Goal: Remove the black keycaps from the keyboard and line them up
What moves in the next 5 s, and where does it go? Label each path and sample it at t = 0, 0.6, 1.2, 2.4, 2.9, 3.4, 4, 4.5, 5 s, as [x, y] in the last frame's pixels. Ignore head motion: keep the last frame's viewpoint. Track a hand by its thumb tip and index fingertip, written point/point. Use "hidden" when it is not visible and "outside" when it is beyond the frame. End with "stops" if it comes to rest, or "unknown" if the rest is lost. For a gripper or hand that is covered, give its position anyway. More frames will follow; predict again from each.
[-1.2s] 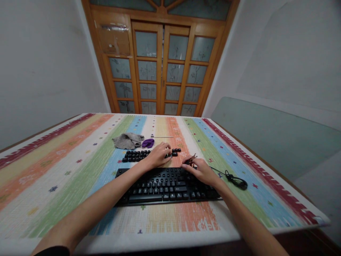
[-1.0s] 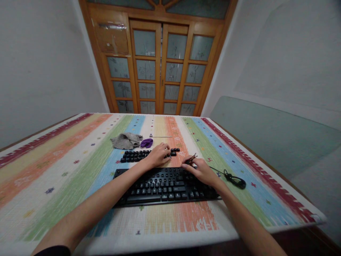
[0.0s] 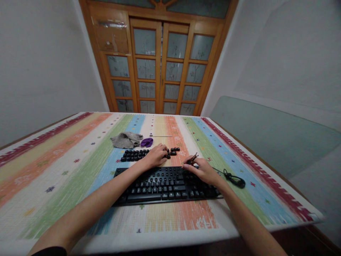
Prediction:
wire keycap puller: [190, 159] [192, 165] [191, 165] [186, 164] [182, 168] [183, 160] [188, 153] [188, 154] [187, 157]
black keycap: hidden hidden [180, 179] [180, 179] [180, 179] [180, 179] [181, 170] [179, 168] [179, 167]
left hand: [165, 159]/[167, 159] [170, 173]/[172, 171] [169, 176]/[172, 174] [169, 176]/[171, 174] [170, 176]/[171, 174] [169, 176]/[172, 174] [169, 176]/[172, 173] [175, 169]/[177, 164] [178, 170]/[178, 168]
right hand: [184, 165]/[183, 166] [187, 171]/[187, 173] [184, 172]/[185, 174] [180, 173]/[180, 172] [178, 176]/[180, 175] [179, 168]/[181, 170] [182, 156]/[183, 159] [183, 159]/[182, 160] [182, 162]/[181, 162]

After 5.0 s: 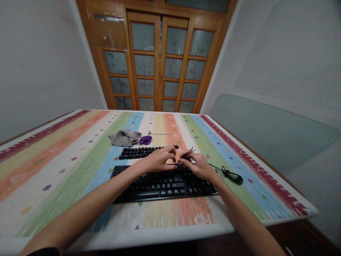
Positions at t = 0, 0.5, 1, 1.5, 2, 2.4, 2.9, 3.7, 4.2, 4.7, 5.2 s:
wire keycap puller: [185, 154] [190, 152] [194, 150] [197, 149] [198, 148] [199, 149] [198, 149] [192, 151] [157, 160] [121, 167] [125, 170]
black keycap: [177, 164] [177, 161] [179, 152] [175, 152] [174, 154] stops
left hand: [176, 168]/[176, 165] [175, 163]/[175, 163] [176, 153]/[175, 153] [173, 154]/[174, 152] [173, 155]/[172, 154] [172, 155]/[172, 154] [172, 154]/[172, 154] [134, 145]/[137, 147] [107, 163]/[111, 160] [105, 180]/[110, 179] [105, 187]/[110, 184]
right hand: [180, 160]/[179, 160] [183, 156]/[182, 158] [191, 150]/[188, 151] [192, 149]/[191, 149] [194, 149]/[193, 150] [194, 149]/[193, 150] [192, 150]/[192, 151] [186, 152]/[187, 153] [149, 169]/[150, 168] [108, 178]/[113, 177] [115, 179]/[118, 178]

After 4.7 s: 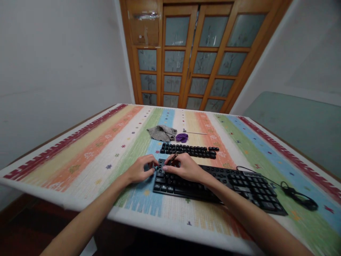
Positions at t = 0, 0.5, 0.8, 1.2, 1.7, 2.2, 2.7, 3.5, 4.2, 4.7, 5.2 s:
wire keycap puller: [172, 160] [175, 164] [172, 163] [167, 163] [163, 162] [162, 162] [159, 161] [163, 167] [161, 171] stops
left hand: [154, 169]/[158, 169] [154, 176]/[158, 174] [153, 176]/[158, 174] [152, 177]/[157, 175] [153, 177]/[156, 175] [160, 177]/[155, 175] [158, 176]/[154, 175] [159, 176]/[159, 175] [158, 176]/[156, 176] stops
right hand: [163, 168]/[163, 168] [167, 170]/[168, 170] [165, 171]/[165, 171] [161, 170]/[161, 170] [159, 170]/[160, 170] [158, 171]/[161, 170] [156, 170]/[161, 169] [167, 169]/[165, 172] [159, 177]/[163, 176] stops

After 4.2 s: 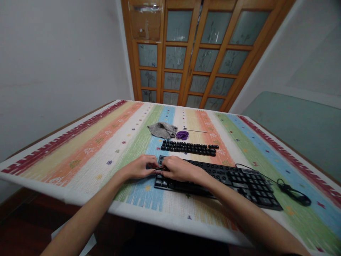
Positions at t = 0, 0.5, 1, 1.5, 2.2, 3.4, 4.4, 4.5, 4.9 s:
wire keycap puller: [162, 167] [160, 168] [160, 168] [159, 169] [164, 155] [180, 140] [176, 159] [176, 159] [173, 163]
wide black keycap: hidden hidden hidden [158, 174] [161, 159] [163, 152] stops
left hand: [159, 172]/[157, 172] [158, 170]/[157, 171] [158, 171]/[157, 172] [158, 169]/[157, 170] [161, 156]/[162, 152] stops
right hand: [161, 173]/[164, 173] [161, 175]/[164, 171] [162, 174]/[164, 171] [161, 172]/[162, 170] [166, 157]/[163, 155] [178, 146]/[177, 146] [170, 167]/[174, 165] [170, 167]/[174, 165] [168, 170]/[171, 167]

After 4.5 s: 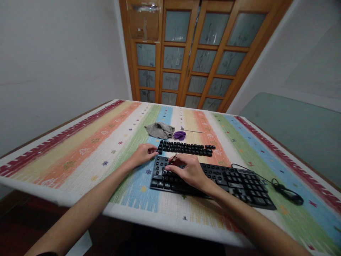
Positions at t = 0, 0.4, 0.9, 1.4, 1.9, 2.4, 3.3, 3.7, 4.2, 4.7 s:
wire keycap puller: [172, 160] [169, 163] [164, 157] [165, 156] [172, 151] [178, 144] [181, 139] [181, 139] [181, 138] [184, 138]
black keycap: [166, 178] [166, 178] [166, 178] [166, 178] [165, 173] [167, 159] [169, 149] [169, 147] [166, 147] [163, 150]
left hand: [157, 153]/[157, 152] [157, 153]/[157, 151] [158, 156]/[158, 156] [160, 167]/[159, 166] [162, 168]/[165, 164] [167, 161]/[168, 154] [167, 152]/[168, 144] [167, 154]/[167, 147] [167, 149]/[168, 145] [164, 152]/[167, 150]
right hand: [165, 168]/[169, 166] [163, 171]/[166, 168] [160, 163]/[166, 165] [161, 157]/[165, 161] [168, 152]/[171, 153] [174, 150]/[175, 148] [177, 144]/[177, 141] stops

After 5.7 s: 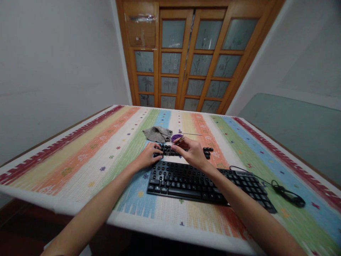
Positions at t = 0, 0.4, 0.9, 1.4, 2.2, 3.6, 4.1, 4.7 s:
wire keycap puller: [178, 141] [178, 141] [173, 150] [177, 163] [170, 167] [170, 159] [178, 152] [178, 153]
black keycap: [168, 183] [168, 183] [168, 183] [168, 183] [168, 183] [166, 177] [169, 167] [168, 165]
left hand: [162, 157]/[164, 155] [161, 157]/[163, 155] [161, 158]/[161, 158] [163, 166]/[162, 164] [163, 169]/[161, 166] [165, 169]/[165, 165] [169, 170]/[168, 166] [167, 167]/[169, 165]
right hand: [172, 147]/[173, 146] [172, 147]/[173, 146] [168, 158]/[169, 156] [171, 170]/[173, 168] [165, 174]/[169, 173] [167, 160]/[170, 162] [174, 156]/[175, 156] [173, 156]/[176, 156]

